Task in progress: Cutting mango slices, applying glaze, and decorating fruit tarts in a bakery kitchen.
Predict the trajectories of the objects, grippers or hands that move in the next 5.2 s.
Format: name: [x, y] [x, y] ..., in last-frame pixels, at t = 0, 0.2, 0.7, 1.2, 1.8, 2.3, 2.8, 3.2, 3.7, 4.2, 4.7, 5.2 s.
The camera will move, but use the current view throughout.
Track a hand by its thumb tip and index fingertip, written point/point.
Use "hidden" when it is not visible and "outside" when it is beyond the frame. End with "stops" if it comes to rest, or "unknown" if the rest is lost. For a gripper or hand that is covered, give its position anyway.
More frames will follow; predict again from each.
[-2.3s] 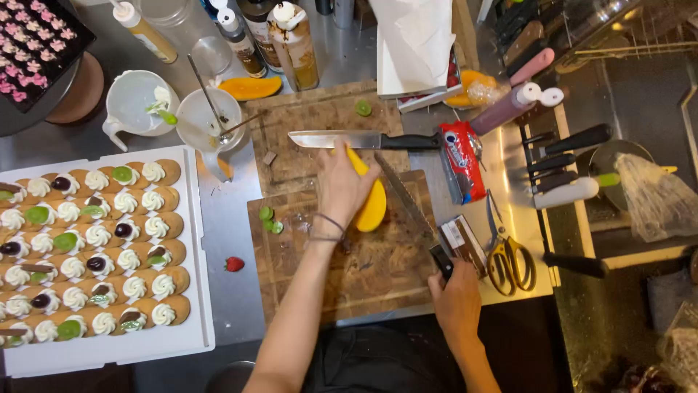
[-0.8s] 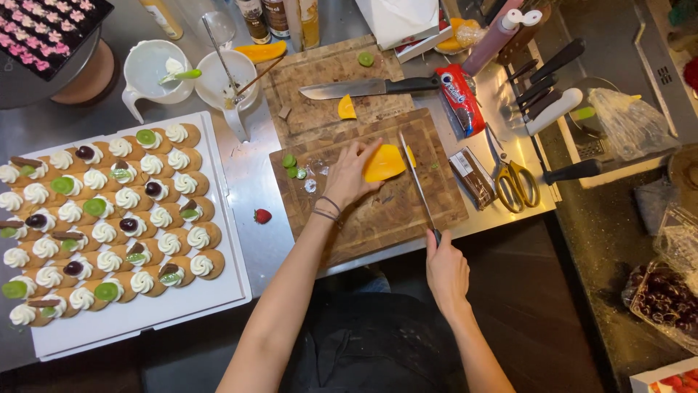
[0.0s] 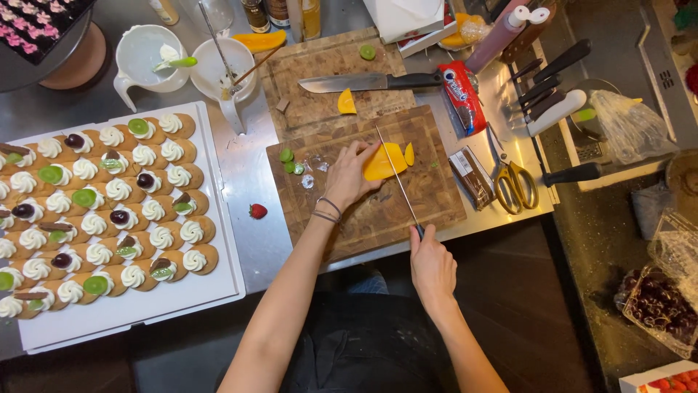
long serrated knife with black handle: [402, 191] [402, 190] [400, 191] [390, 194] [381, 184] [379, 197] [371, 190] [374, 178] [415, 182] [388, 197] [386, 196] [388, 209]
yellow mango half: [385, 163] [384, 162] [380, 162] [376, 165] [375, 168] [371, 168] [374, 165] [399, 156] stops
left hand: [380, 181]/[378, 141] [378, 181]/[377, 141] [379, 184]/[373, 140] [376, 187]/[364, 151] [369, 187]/[363, 151] [362, 191]/[352, 157] [358, 184]/[353, 156] [330, 159]/[324, 133] [380, 198]/[360, 166] [364, 180]/[365, 160] [361, 180]/[368, 162] [362, 182]/[362, 165]
right hand: [411, 229]/[427, 243] [410, 229]/[425, 243] [410, 230]/[425, 239] [400, 236]/[416, 247] [390, 225]/[405, 236] [391, 238]/[406, 248] [382, 230]/[398, 238] [386, 226]/[393, 228] [412, 226]/[416, 217] [401, 232]/[409, 239] [399, 235]/[411, 249] [401, 247]/[412, 258]

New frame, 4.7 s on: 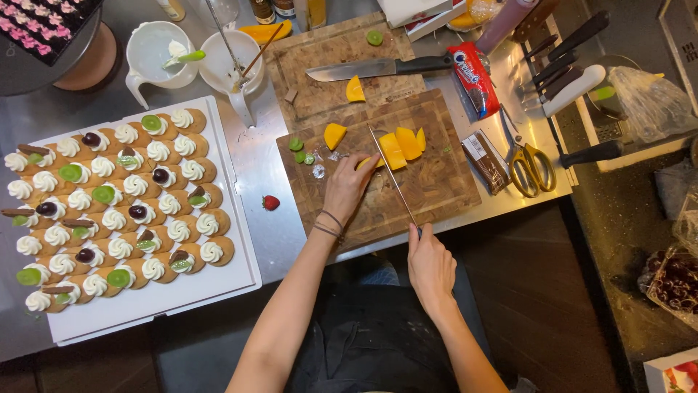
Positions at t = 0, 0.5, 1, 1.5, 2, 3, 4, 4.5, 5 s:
long serrated knife with black handle: [397, 188] [400, 201] [390, 187] [384, 190] [423, 195] [349, 188] [332, 194] [332, 187] [354, 186]
thick mango slice: [378, 162] [372, 166] [368, 170] [371, 168] [350, 160] [385, 183] [386, 203] [383, 222] [377, 219]
strip of mango peel: hidden hidden hidden hidden hidden hidden hidden [393, 245] [390, 230]
left hand: [371, 173]/[377, 155] [372, 174]/[372, 158] [365, 177]/[363, 160] [363, 179]/[367, 163] [343, 156]/[344, 140] [368, 155]/[378, 170] [334, 156]/[374, 178] [320, 170]/[386, 200] [391, 224]/[388, 201]
right hand: [411, 227]/[423, 241] [413, 239]/[425, 250] [405, 229]/[415, 241] [399, 227]/[412, 242] [436, 248]/[435, 241] [406, 232]/[403, 197] [413, 234]/[408, 202] [420, 233]/[416, 211] [418, 228]/[414, 208]

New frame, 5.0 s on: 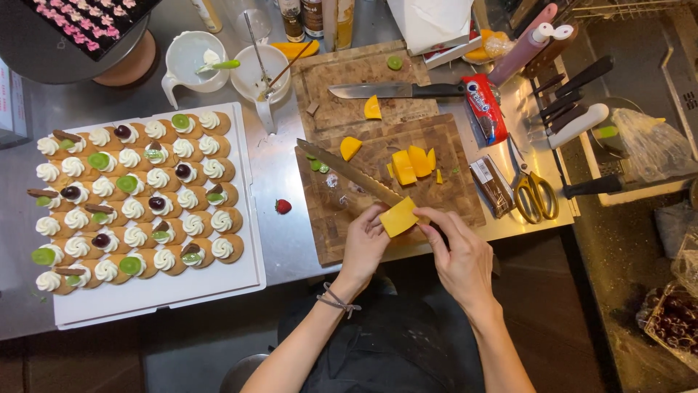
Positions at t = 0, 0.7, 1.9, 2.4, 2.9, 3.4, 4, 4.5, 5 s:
long serrated knife with black handle: [365, 182] [403, 216] [469, 186] [371, 177] [381, 179] [374, 174] [370, 177] [384, 174] [447, 238]
thick mango slice: [384, 219] [375, 170] hidden hidden hidden [379, 164] stops
thick mango slice: [404, 167] [404, 167] [398, 152] [413, 170] [420, 176] [420, 190] [407, 214] [405, 217] [388, 207]
strip of mango peel: [399, 217] [414, 236] [449, 191] stops
strip of mango peel: hidden hidden hidden hidden hidden hidden [418, 211] [417, 220] [425, 227]
left hand: [397, 223]/[395, 203] [375, 183]/[368, 167] [407, 175]/[394, 138] [387, 146]/[399, 155] [393, 154]/[409, 160] [397, 149]/[411, 165] [354, 145]/[409, 189] [376, 164]/[429, 193] [395, 219]/[390, 197]
right hand: [423, 225]/[420, 206] [427, 255]/[422, 245] [484, 204]/[452, 213] [426, 218]/[428, 187] [434, 216]/[432, 190] [437, 218]/[439, 190] [437, 221]/[436, 189] [435, 224]/[436, 200] [444, 238]/[445, 222]

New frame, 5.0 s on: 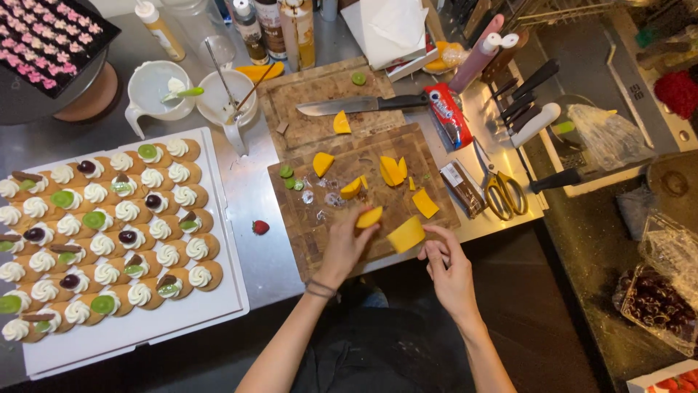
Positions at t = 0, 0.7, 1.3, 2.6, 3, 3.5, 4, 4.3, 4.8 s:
long serrated knife with black handle: [428, 245] [389, 242] [385, 244] [399, 221] [398, 224] [418, 240] [456, 228] [438, 203] [431, 193]
thick mango slice: [369, 217] [364, 199] [365, 198] [374, 194] [368, 194] [371, 201] [378, 213] [378, 213] [362, 210]
strip of mango peel: [406, 235] [398, 265] [391, 265] [404, 240] [401, 240] [419, 258] [451, 223] [444, 198] [438, 197]
left hand: [377, 228]/[371, 207] [358, 212]/[356, 199] [359, 212]/[356, 199] [375, 203]/[374, 188] [375, 203]/[377, 188] [391, 202]/[396, 180] [452, 271]/[457, 257] outside [363, 218]/[359, 197]
right hand: [425, 245]/[425, 229] [420, 285]/[416, 278] [410, 283]/[407, 274] [427, 266]/[422, 254] [422, 266]/[418, 251] [439, 287]/[441, 264] [470, 253]/[464, 238] [454, 220]/[438, 227] [444, 230]/[431, 244]

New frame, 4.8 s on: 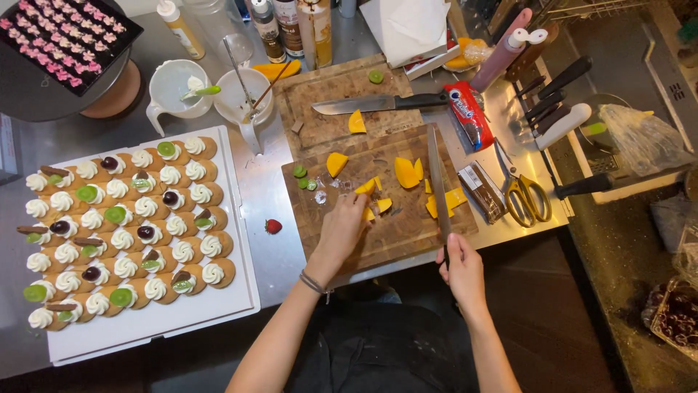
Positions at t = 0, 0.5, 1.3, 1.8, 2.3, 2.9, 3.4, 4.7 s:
long serrated knife with black handle: [441, 196] [413, 219] [385, 245] [380, 245] [428, 268] [480, 175] [469, 175] [609, 74]
thick mango slice: [369, 214] [365, 215] [347, 211] [347, 211] [342, 204] stops
orange mango chunk: [474, 52] [474, 52] [474, 52] [474, 52] [474, 52] [474, 52] hidden [462, 133]
clear plastic wrap: [478, 52] [478, 52] [478, 52] [478, 52] [478, 52] [478, 52] hidden [487, 118]
left hand: [370, 222]/[366, 201] [368, 220]/[358, 196] [349, 220]/[347, 205] [348, 219]/[345, 204] [369, 229]/[382, 214] [523, 309]/[527, 307] [561, 25]/[568, 17] [456, 104]/[483, 103]
right hand: [453, 236]/[440, 249] [428, 259]/[421, 256] [409, 278]/[411, 272] [399, 272]/[404, 270] [439, 288]/[458, 264] [495, 211]/[519, 196] [475, 196]/[492, 169] [531, 130]/[510, 125]

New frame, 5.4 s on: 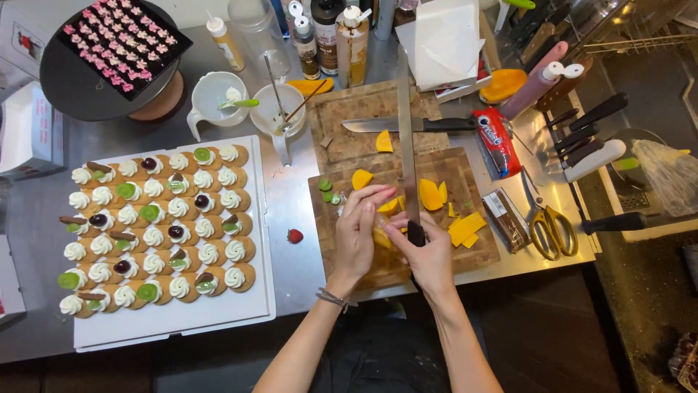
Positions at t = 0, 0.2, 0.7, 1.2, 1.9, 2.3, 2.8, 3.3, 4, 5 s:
long serrated knife with black handle: [408, 164] [416, 157] [409, 169] [453, 197] [500, 171] [509, 136] [379, 268] [388, 257] [374, 252] [324, 251]
orange mango chunk: [383, 234] [379, 234] [384, 232] [403, 242] [427, 217] [434, 221] [324, 253] [349, 235] [349, 229] [366, 247]
clear plastic wrap: [384, 227] [380, 225] [386, 220] [388, 245] [456, 177] [477, 145] stops
left hand: [370, 201]/[389, 193] [360, 199]/[381, 192] [384, 193]/[397, 191] [389, 226]/[384, 209] [429, 176]/[406, 164] [445, 232]/[420, 211] [337, 261]/[308, 236] [358, 250]/[349, 216] [359, 243]/[354, 208] [353, 212]/[377, 211]
right hand: [388, 229]/[391, 226] [392, 218]/[393, 222] [391, 223]/[390, 221] [423, 229]/[422, 242] [489, 170]/[491, 173] [496, 176]/[502, 174] [408, 297]/[413, 297] [401, 294]/[410, 308] [381, 294]/[391, 314] [379, 298]/[385, 264]

